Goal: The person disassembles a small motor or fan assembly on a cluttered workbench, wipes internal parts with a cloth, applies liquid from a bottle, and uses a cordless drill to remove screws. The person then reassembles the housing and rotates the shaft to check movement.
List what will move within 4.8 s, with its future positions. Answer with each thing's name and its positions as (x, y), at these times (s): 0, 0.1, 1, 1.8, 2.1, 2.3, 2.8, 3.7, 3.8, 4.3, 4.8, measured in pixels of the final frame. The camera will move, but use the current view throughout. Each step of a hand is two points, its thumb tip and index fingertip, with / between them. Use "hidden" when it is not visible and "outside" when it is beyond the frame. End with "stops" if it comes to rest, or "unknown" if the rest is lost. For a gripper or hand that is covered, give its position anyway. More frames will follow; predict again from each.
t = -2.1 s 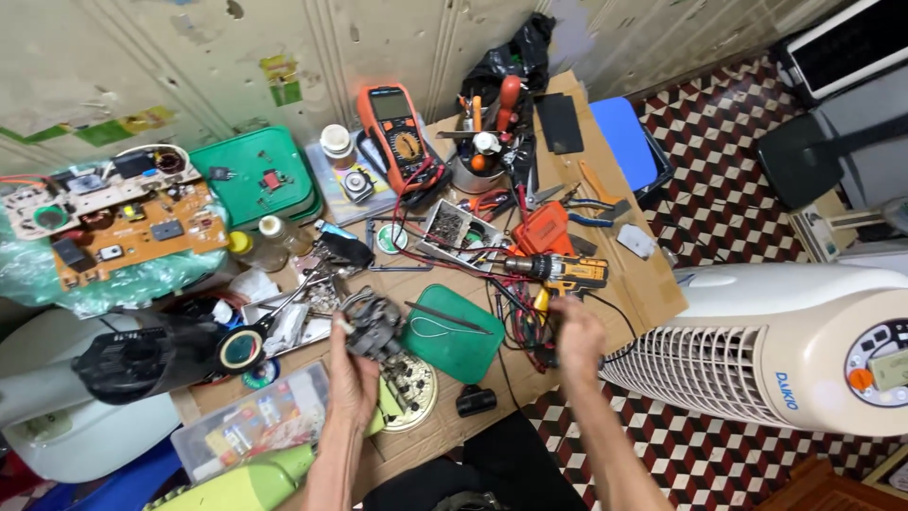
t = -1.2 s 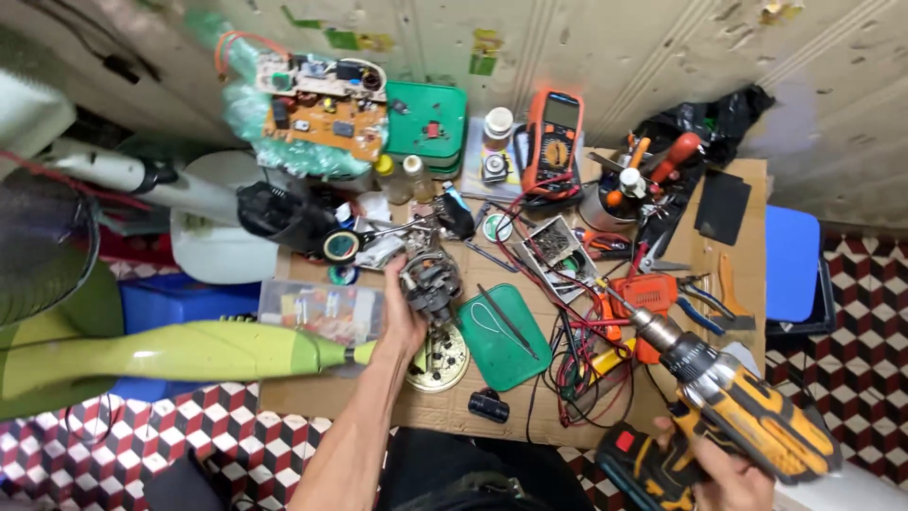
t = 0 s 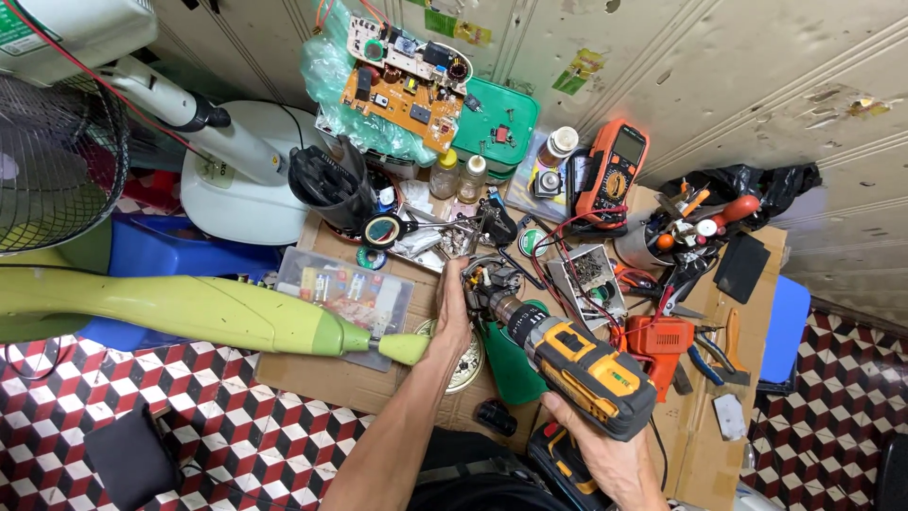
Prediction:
small metal electric motor: (491, 282) (492, 283) (496, 282) (498, 289) (500, 293) (501, 291) (506, 300) (507, 299) (506, 298) (503, 296) (492, 306)
yellow and black cordless drill: (585, 372) (590, 373) (590, 367) (563, 393) (565, 389) (568, 391) (567, 388) (558, 389) (556, 388) (534, 388) (652, 445)
left hand: (456, 262)/(471, 259) (457, 260)/(472, 259) (461, 262)/(474, 259) (464, 263)/(481, 263) (466, 270)/(484, 268) (469, 271)/(486, 270) (473, 278)/(486, 274) (477, 277)/(490, 275) stops
right hand: (549, 402)/(557, 381) (553, 403)/(561, 376) (555, 395)/(561, 379) (536, 425)/(543, 393) (537, 421)/(539, 395) (538, 422)/(542, 398) (538, 415)/(541, 394) (533, 420)/(536, 398) (533, 420)/(537, 398) (521, 430)/(552, 334) (622, 475)/(628, 447)

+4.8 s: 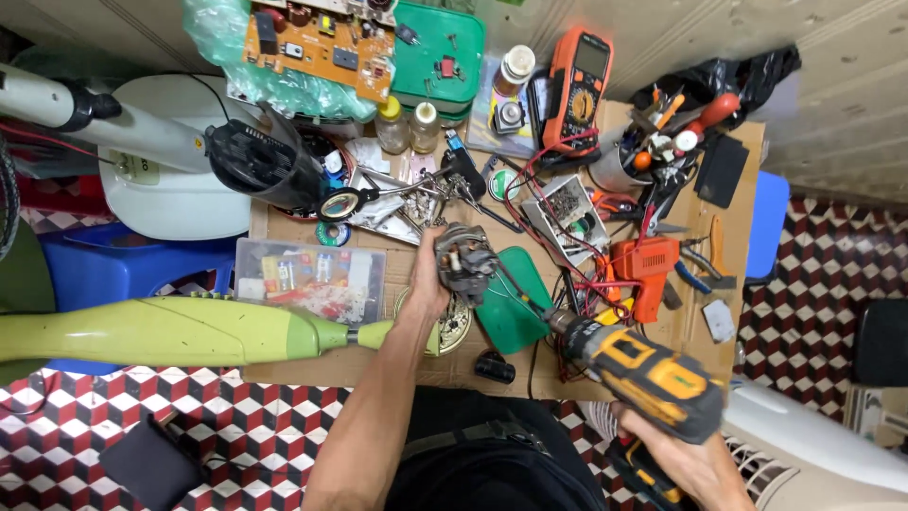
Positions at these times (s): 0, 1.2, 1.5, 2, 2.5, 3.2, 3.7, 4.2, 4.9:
small metal electric motor: (465, 261) (446, 254) (440, 245) (466, 253) (484, 262) (504, 281) stops
yellow and black cordless drill: (645, 378) (479, 344) (478, 337) (594, 418) (602, 393) (623, 441) (645, 398) (651, 379) (643, 334)
left hand: (439, 228)/(461, 231) (434, 218)/(458, 225) (421, 215)/(459, 222) (453, 203)/(485, 236) (477, 225)/(494, 258) (503, 247)/(511, 271) (509, 247)/(509, 271) stops
right hand: (618, 412)/(622, 383) (479, 360)/(509, 313) (476, 361)/(511, 309) (558, 428)/(569, 409) (577, 408)/(582, 406) (585, 446)/(595, 427) (609, 415)/(601, 418) (620, 406)/(612, 408) (632, 372)/(625, 357)

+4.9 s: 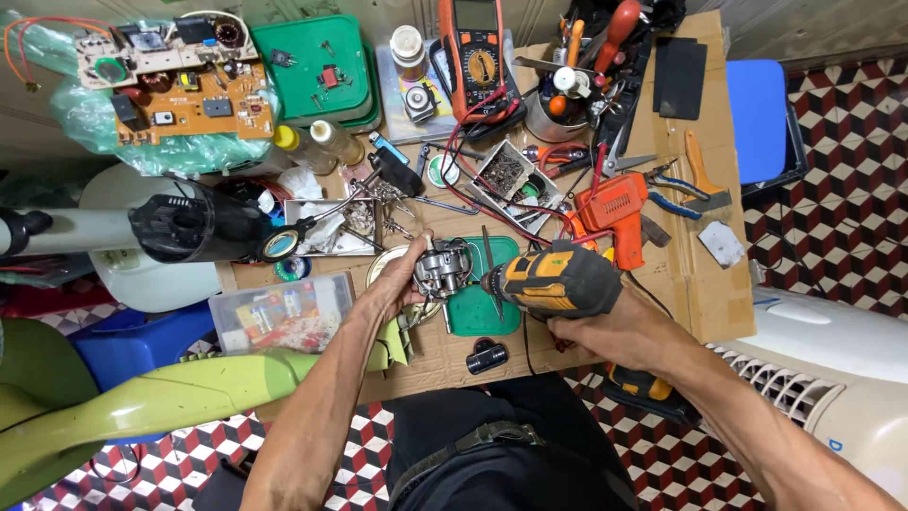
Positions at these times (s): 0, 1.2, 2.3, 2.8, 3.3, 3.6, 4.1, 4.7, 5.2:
yellow and black cordless drill: (559, 284) (547, 292) (603, 332) (531, 331) (535, 320) (535, 321) (532, 323) (509, 314) (504, 319)
right hand: (554, 327)/(551, 312) (547, 328)/(550, 314) (576, 375)/(574, 338) (516, 372)/(518, 367) (521, 363)/(520, 351) (521, 365)/(517, 355) (518, 364)/(504, 355) (498, 358)/(498, 330) (492, 360)/(491, 333)

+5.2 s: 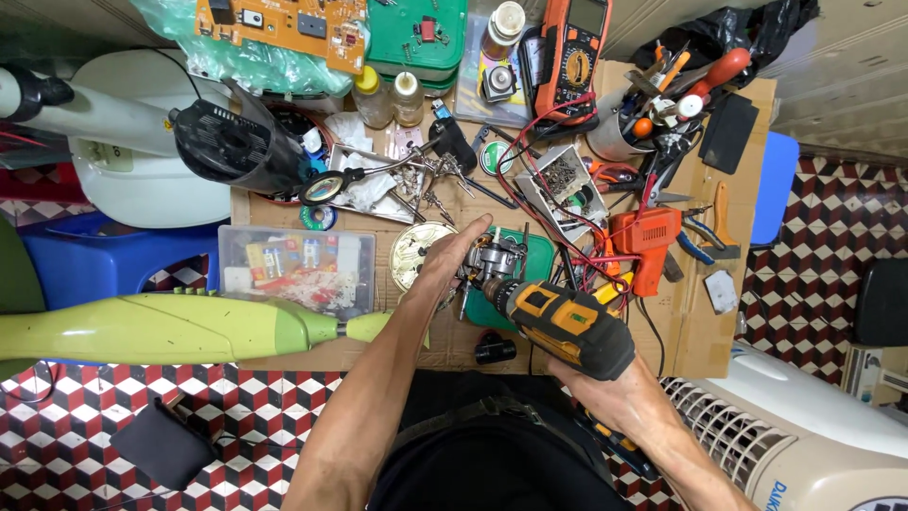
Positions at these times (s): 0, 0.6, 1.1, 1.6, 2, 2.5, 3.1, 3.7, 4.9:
yellow and black cordless drill: (567, 325) (567, 326) (569, 322) (535, 354) (543, 351) (556, 373) (629, 334) (625, 323) (619, 326)
right hand: (548, 361)/(548, 335) (544, 360)/(547, 334) (555, 357)/(548, 321) (541, 378)/(532, 287) (545, 382)/(540, 290) (550, 401)/(563, 313) (610, 361)/(605, 363) (613, 352)/(610, 353) (610, 356)/(611, 362)

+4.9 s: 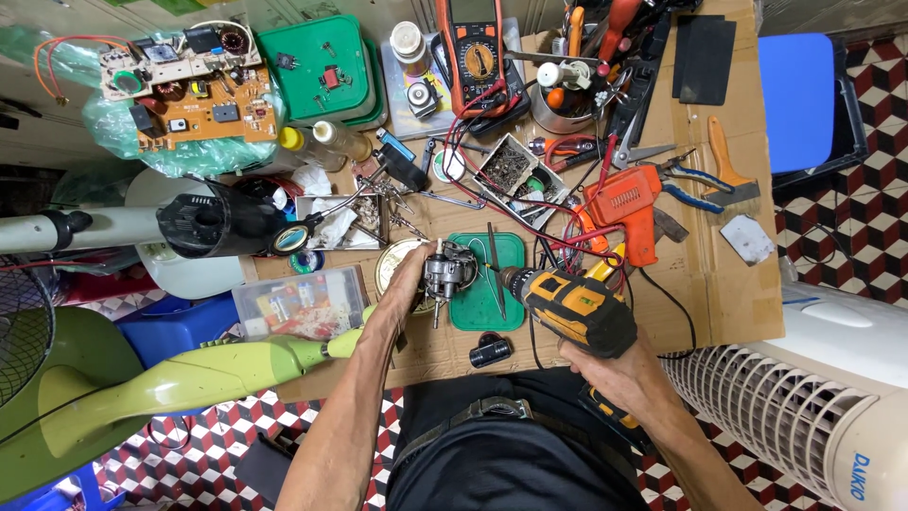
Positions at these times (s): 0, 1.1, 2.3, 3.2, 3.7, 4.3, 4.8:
yellow and black cordless drill: (575, 309) (593, 298) (572, 311) (519, 301) (522, 297) (511, 292) (514, 291)
left hand: (431, 243)/(434, 250) (482, 304)/(423, 253) (480, 298)/(415, 252) (474, 298)/(422, 251) stops
right hand: (566, 345)/(575, 349) (570, 345)/(569, 317) (561, 358)/(561, 353) (523, 343)/(523, 257) (527, 342)/(524, 258) (523, 336)/(517, 252) (520, 333)/(514, 254)

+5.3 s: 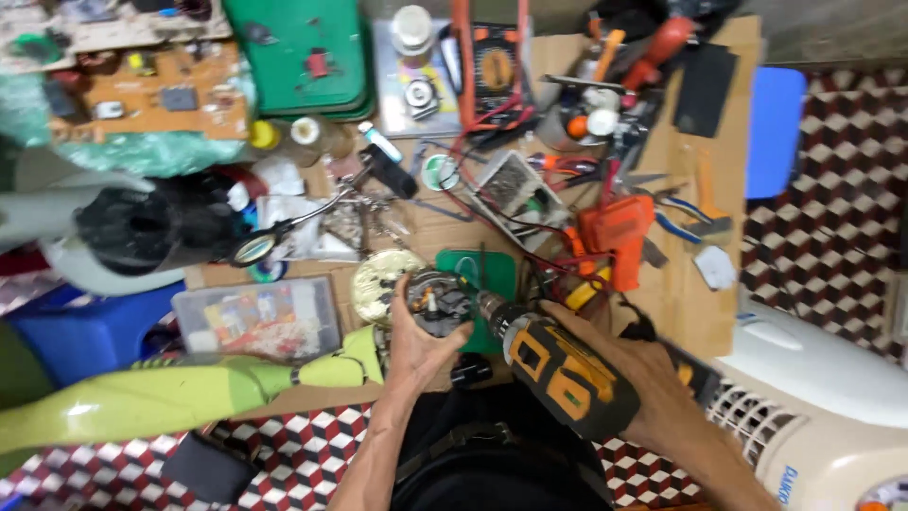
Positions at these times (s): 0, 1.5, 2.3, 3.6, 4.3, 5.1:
small metal electric motor: (438, 302) (459, 340) (449, 352) (446, 355) (450, 348) (450, 341)
yellow and black cordless drill: (565, 373) (682, 339) stops
left hand: (471, 331)/(409, 274) (472, 376)/(430, 299) (407, 299)/(426, 266) (423, 287)/(416, 289) (421, 286)/(424, 286) (410, 267)/(414, 274)
right hand: (562, 392)/(557, 301) (437, 356)/(461, 290) (427, 400)/(478, 317) (423, 403)/(475, 328) (426, 397)/(477, 324) (426, 388)/(475, 313)

